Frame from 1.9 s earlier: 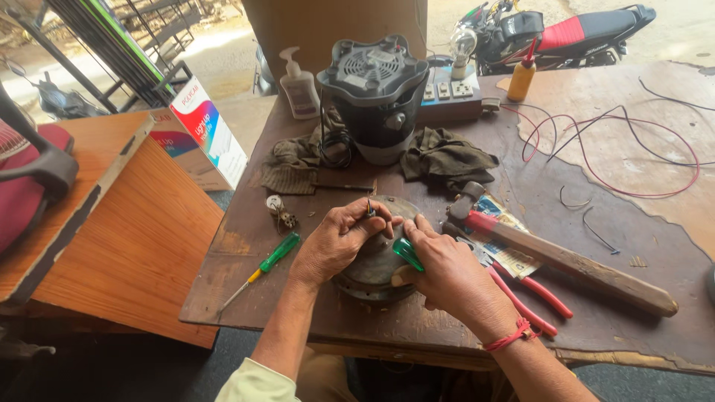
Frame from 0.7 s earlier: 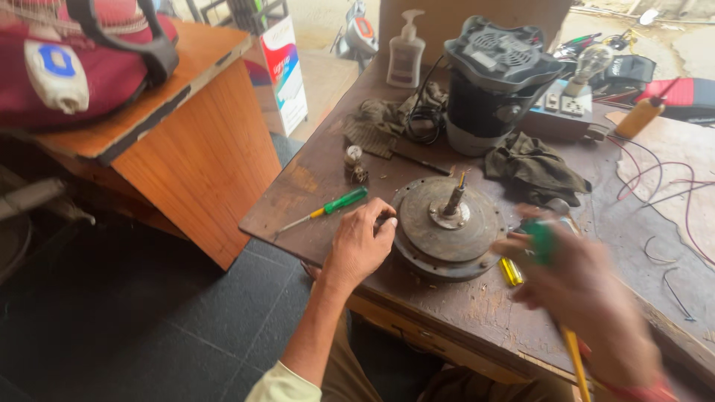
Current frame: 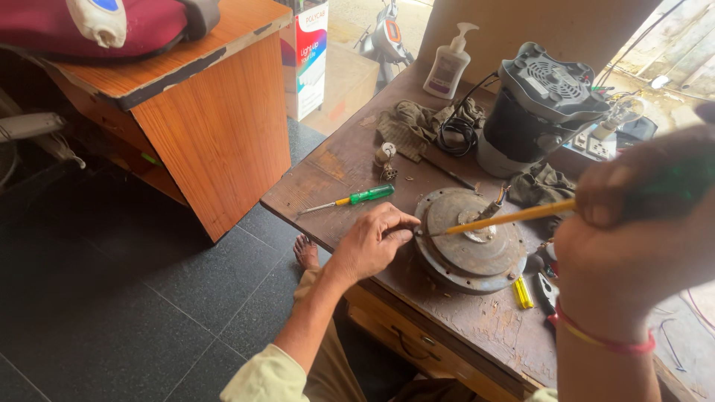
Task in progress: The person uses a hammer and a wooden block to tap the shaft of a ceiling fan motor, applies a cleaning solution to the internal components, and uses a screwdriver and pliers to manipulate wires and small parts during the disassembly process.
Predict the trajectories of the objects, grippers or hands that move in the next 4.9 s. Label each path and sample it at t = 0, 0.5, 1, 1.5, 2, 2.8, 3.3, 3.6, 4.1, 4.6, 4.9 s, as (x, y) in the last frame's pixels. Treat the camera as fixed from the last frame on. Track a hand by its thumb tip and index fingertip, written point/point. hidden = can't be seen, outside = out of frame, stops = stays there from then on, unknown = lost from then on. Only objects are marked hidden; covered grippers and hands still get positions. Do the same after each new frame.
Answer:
long screwdriver with green handle and yellow shaft: (575, 204) (510, 153) (490, 110) (489, 115) (491, 118) (517, 146) (574, 160) (543, 165) (516, 157) (508, 124) (511, 137)
round metal ceiling fan motor: (469, 239) (469, 239) (469, 239) (469, 239) (469, 239) (467, 236) (452, 235) (455, 239) (468, 240) stops
left hand: (410, 233)/(416, 221) (423, 229)/(423, 222) (423, 222)/(420, 215) (406, 224)/(409, 213) (408, 221)/(409, 211) (410, 221)/(407, 218) (423, 275)/(418, 273) (401, 226)/(402, 213) (430, 245)/(428, 232) (421, 233)/(423, 221) (423, 208)/(413, 200)
right hand: (714, 175)/(638, 192) (639, 80)/(566, 113) (582, 30)/(551, 63) (574, 14)/(548, 65) (576, 28)/(540, 65) (590, 67)/(548, 109) (686, 105)/(634, 141) (682, 106)/(618, 133) (625, 75)/(570, 120) (572, 55)/(563, 110) (571, 77)/(572, 127)

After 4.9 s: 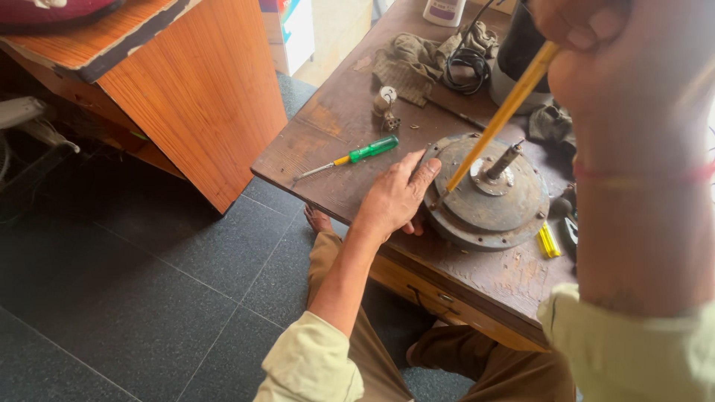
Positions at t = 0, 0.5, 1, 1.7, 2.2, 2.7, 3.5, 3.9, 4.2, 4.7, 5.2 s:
long screwdriver with green handle and yellow shaft: (540, 65) (556, 71) (566, 86) (622, 117) (553, 116) (551, 105) (570, 84) (565, 78) (581, 77) (568, 87) (585, 101)
round metal ceiling fan motor: (484, 191) (483, 193) (480, 192) (470, 199) (471, 194) (473, 195) (473, 192) (474, 191) stops
left hand: (433, 162)/(421, 153) (424, 166)/(423, 156) (420, 168)/(420, 153) (421, 216)/(399, 190) (436, 220)/(411, 177) (437, 222)/(430, 187) (435, 219)/(427, 195) (434, 219)/(428, 197) (434, 218)/(426, 196) (434, 218)/(411, 181) (450, 231)/(401, 177)
right hand: outside/(621, 42) outside/(630, 23) outside/(650, 31) outside/(639, 59) (699, 20)/(632, 89) (654, 19)/(645, 73) (621, 39)/(647, 68) (614, 34)/(635, 57) (622, 33)/(648, 52) (613, 25)/(626, 64) (613, 42)/(619, 71)

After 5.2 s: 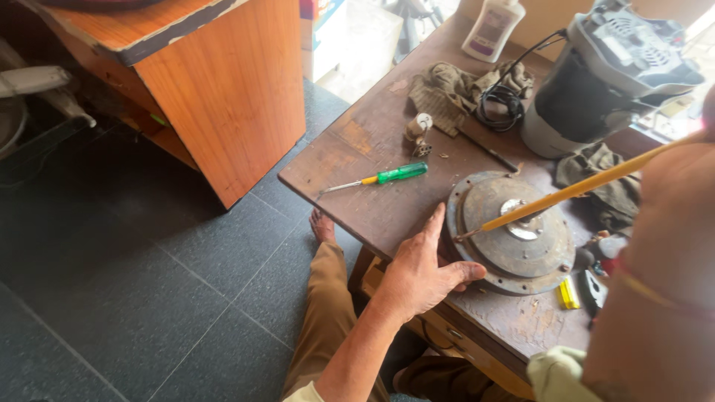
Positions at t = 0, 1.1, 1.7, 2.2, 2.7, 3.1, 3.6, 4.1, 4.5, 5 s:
long screwdriver with green handle and yellow shaft: (637, 164) (628, 154) (631, 169) (613, 162) outside outside outside outside stops
round metal ceiling fan motor: (509, 232) (505, 236) (508, 240) (505, 241) (472, 226) (472, 226) (496, 232) (526, 234) (573, 245) (558, 239)
left hand: (486, 275)/(435, 208) (491, 289)/(429, 206) (493, 294)/(430, 208) (486, 288)/(437, 212) (458, 258)/(415, 190) (489, 228)/(478, 194) (569, 212)/(556, 178) (586, 215)/(569, 188) (549, 216)/(565, 186) (578, 209)/(595, 197)
right hand: (675, 113)/(678, 141) (692, 101)/(682, 128) (698, 95)/(676, 119) outside/(696, 132) outside outside outside (702, 339)/(710, 320) (597, 271)/(604, 257) (582, 304)/(595, 272)

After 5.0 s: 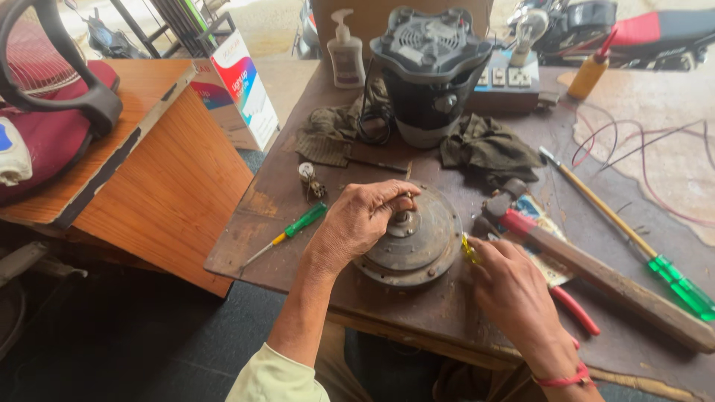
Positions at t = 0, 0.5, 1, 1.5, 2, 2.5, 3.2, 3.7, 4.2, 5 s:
small yellow-handled screwdriver: (469, 250) (496, 266) (430, 240) (426, 238) (423, 222) (425, 239) (483, 261) (443, 234) (420, 242) (422, 257)
round metal ceiling fan motor: (404, 232) (408, 244) (400, 242) (398, 240) (401, 242) (401, 238) (404, 237) (400, 245) (395, 248) (388, 247)
left hand: (405, 203)/(416, 186) (402, 209)/(404, 193) (391, 209)/(401, 199) (393, 209)/(399, 200) (389, 209)/(401, 201) (395, 221)/(390, 214) (403, 224)/(395, 230) (396, 241)/(397, 237) (389, 238)/(386, 235) (360, 233)/(360, 226)
right hand: (474, 268)/(472, 237) (496, 272)/(483, 247) (421, 243)/(419, 233) (417, 243)/(414, 233) (425, 224)/(412, 216) (434, 261)/(412, 232) (463, 255)/(462, 244) (415, 228)/(418, 221) (400, 247)/(409, 241) (403, 270)/(410, 254)

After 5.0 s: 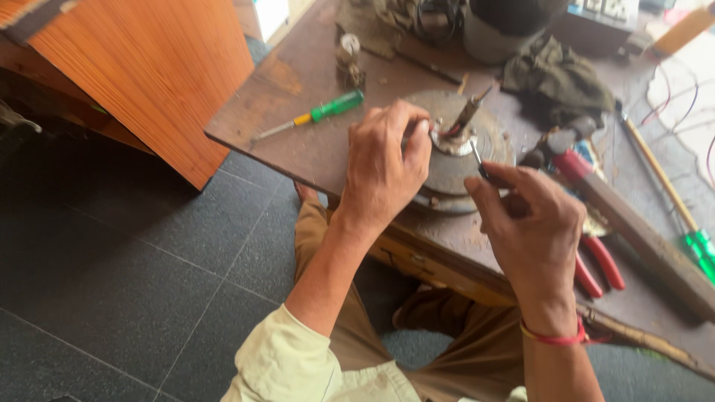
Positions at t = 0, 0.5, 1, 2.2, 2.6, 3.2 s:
small yellow-handled screwdriver: (485, 172) (469, 154) (472, 149) (503, 181) (489, 164) (477, 172)
left hand: (424, 126)/(425, 118) (448, 138)/(448, 130) (441, 137)/(463, 104) (440, 138)/(461, 99) (442, 147)/(444, 96) (438, 146)/(464, 98)
right hand: (469, 180)/(482, 162) (458, 158)/(467, 154) (464, 162)/(470, 153) (481, 163)/(481, 149) (473, 163)/(483, 149) (470, 161)/(476, 153)

